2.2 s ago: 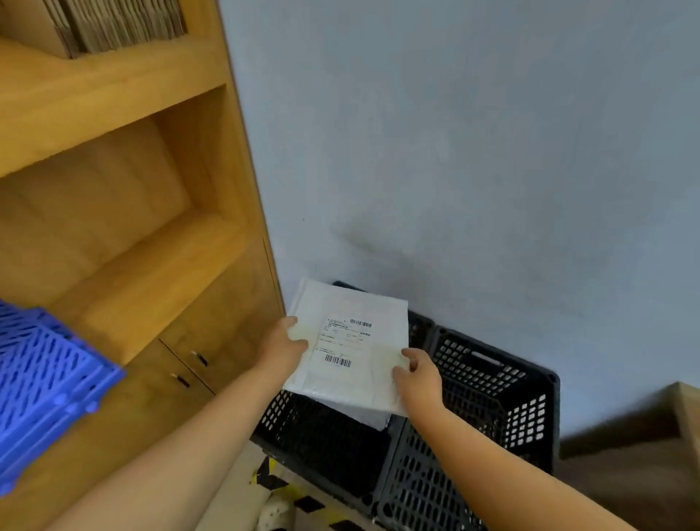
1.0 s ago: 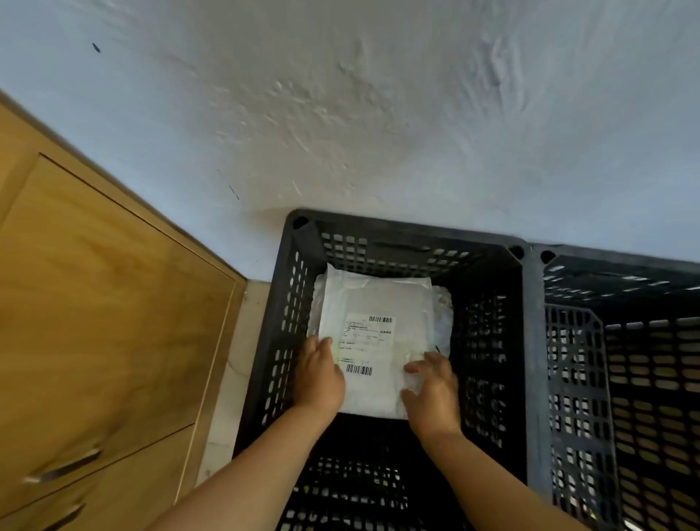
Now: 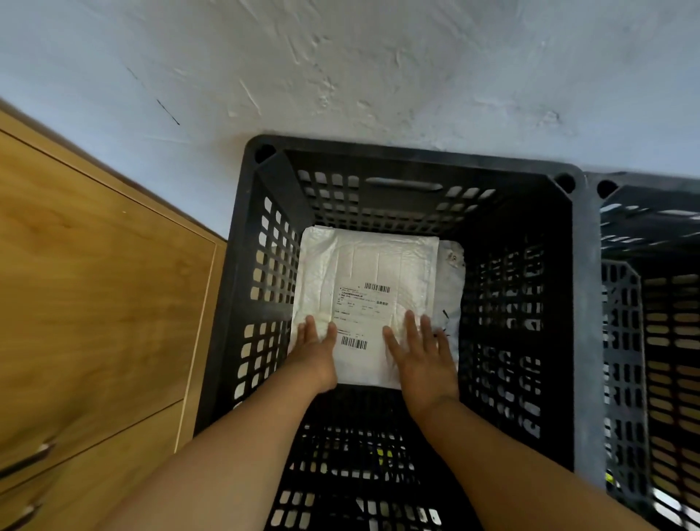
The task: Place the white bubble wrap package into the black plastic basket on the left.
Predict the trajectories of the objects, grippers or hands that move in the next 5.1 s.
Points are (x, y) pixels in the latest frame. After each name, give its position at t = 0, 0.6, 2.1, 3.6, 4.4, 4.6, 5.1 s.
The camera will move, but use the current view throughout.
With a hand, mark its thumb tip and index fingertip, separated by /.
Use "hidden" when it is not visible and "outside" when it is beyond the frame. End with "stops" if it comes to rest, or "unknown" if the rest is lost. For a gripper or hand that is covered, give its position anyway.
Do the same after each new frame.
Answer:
small white bubble mailer: (370, 308) (400, 345) (400, 345) (400, 345) (400, 345) (400, 345) hidden
left hand: (319, 377)/(331, 317) (445, 313)/(467, 234) unknown
right hand: (408, 366)/(389, 315) (601, 397)/(579, 299) unknown

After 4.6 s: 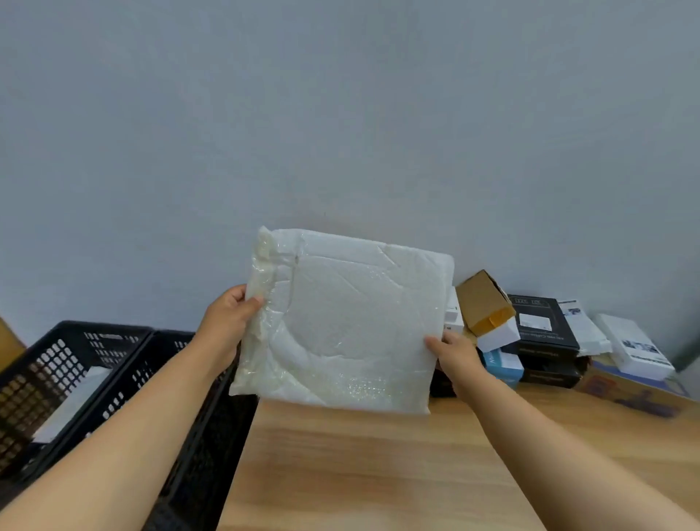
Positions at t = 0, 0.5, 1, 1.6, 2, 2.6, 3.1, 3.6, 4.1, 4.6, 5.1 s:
large translucent white bubble wrap package: (346, 321) (341, 235) (356, 203) (345, 225) (351, 207) (355, 300) (346, 255) (386, 144) (273, 200) outside outside
left hand: (262, 295)/(268, 290) (223, 218)/(231, 221) (210, 187)/(232, 183) (212, 212)/(211, 186) (227, 196)/(197, 163) (360, 190)/(365, 144) (322, 115)/(314, 129) (255, 89)/(243, 118) (118, 208)/(118, 218) outside outside
right hand: (428, 336)/(422, 336) (449, 249)/(447, 260) (492, 220)/(475, 214) (461, 220)/(470, 198) (473, 169)/(476, 160) (367, 190)/(362, 182) (430, 232)/(524, 211) (438, 240)/(438, 244) (375, 224)/(371, 230) (134, 291)/(148, 273) outside

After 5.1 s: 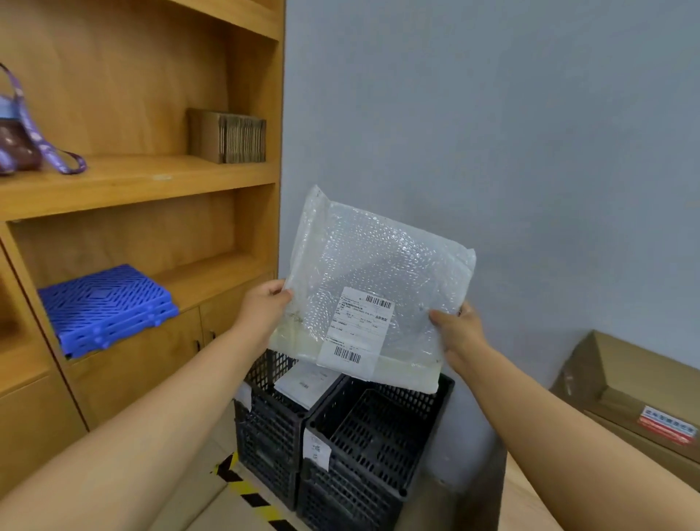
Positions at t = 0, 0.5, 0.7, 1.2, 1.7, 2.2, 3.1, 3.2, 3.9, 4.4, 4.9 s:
large translucent white bubble wrap package: (374, 296) (323, 281) (322, 270) (316, 280) (304, 313) (307, 341) (315, 369) (316, 367) (315, 376) (315, 377) (316, 368)
left hand: (290, 288)/(298, 281) (264, 268)/(272, 264) (272, 256)/(278, 254) (274, 269)/(279, 270) (274, 298)/(286, 296) (280, 332)/(286, 334) (285, 367)/(293, 356) (285, 364)/(299, 352) (293, 391)/(310, 368) (289, 380)/(313, 363) (296, 351)/(313, 347)
right hand: (427, 314)/(438, 300) (370, 295)/(370, 293) (367, 284)/(367, 279) (348, 293)/(353, 278) (331, 324)/(329, 319) (324, 348)/(327, 344) (324, 386)/(337, 380) (324, 390)/(338, 377) (307, 398)/(329, 376) (311, 398)/(331, 371) (314, 372)/(322, 361)

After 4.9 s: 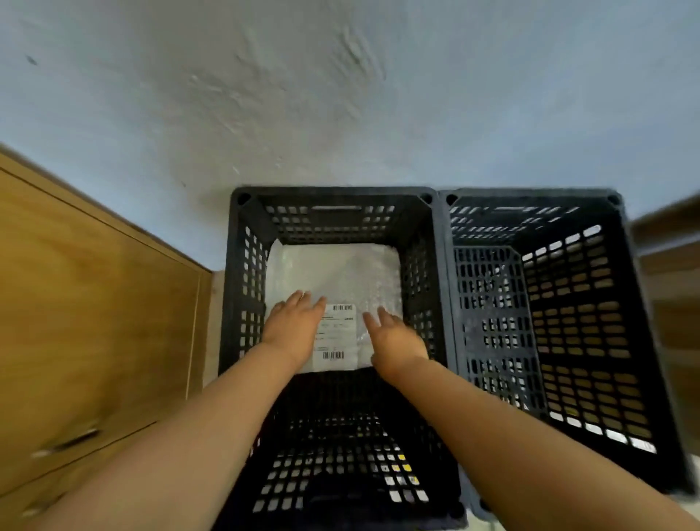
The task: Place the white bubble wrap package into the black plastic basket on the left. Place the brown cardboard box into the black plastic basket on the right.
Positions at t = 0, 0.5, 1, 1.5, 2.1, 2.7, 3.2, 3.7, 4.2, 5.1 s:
left hand: (303, 334)/(323, 289) (421, 378)/(426, 340) outside unknown
right hand: (380, 354)/(367, 309) (575, 425)/(566, 345) outside unknown

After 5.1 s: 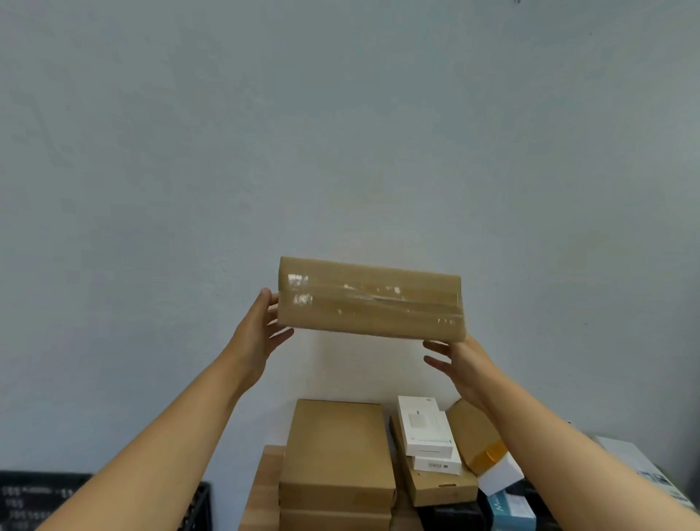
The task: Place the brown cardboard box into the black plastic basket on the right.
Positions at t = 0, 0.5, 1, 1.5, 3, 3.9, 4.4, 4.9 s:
brown cardboard box with red sticker: (371, 299) (359, 325) (364, 292) (366, 281) outside (68, 482) outside outside
left hand: (267, 288)/(298, 293) (296, 322)/(292, 301) (311, 312)/(245, 308) (338, 322)/(306, 307) outside outside outside/(27, 528) outside
right hand: (432, 321)/(423, 316) (422, 325)/(420, 323) (404, 325)/(418, 322) (415, 318)/(452, 313) (21, 511)/(59, 450) (61, 525)/(104, 486) outside/(110, 529) outside

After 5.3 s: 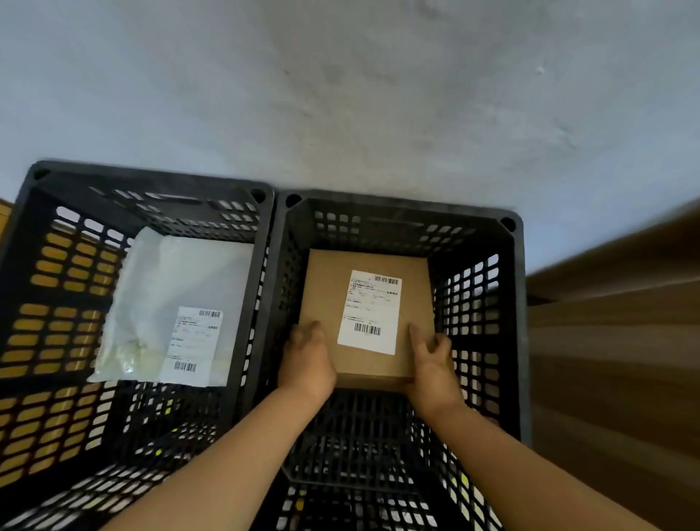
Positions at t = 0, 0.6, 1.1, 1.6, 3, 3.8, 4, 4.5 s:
left hand: (324, 361)/(317, 317) (320, 349)/(331, 308) (335, 354)/(356, 305) (438, 334)/(450, 280) unknown
right hand: (411, 380)/(416, 320) (401, 377)/(407, 320) (420, 371)/(411, 318) (531, 396)/(524, 325) unknown

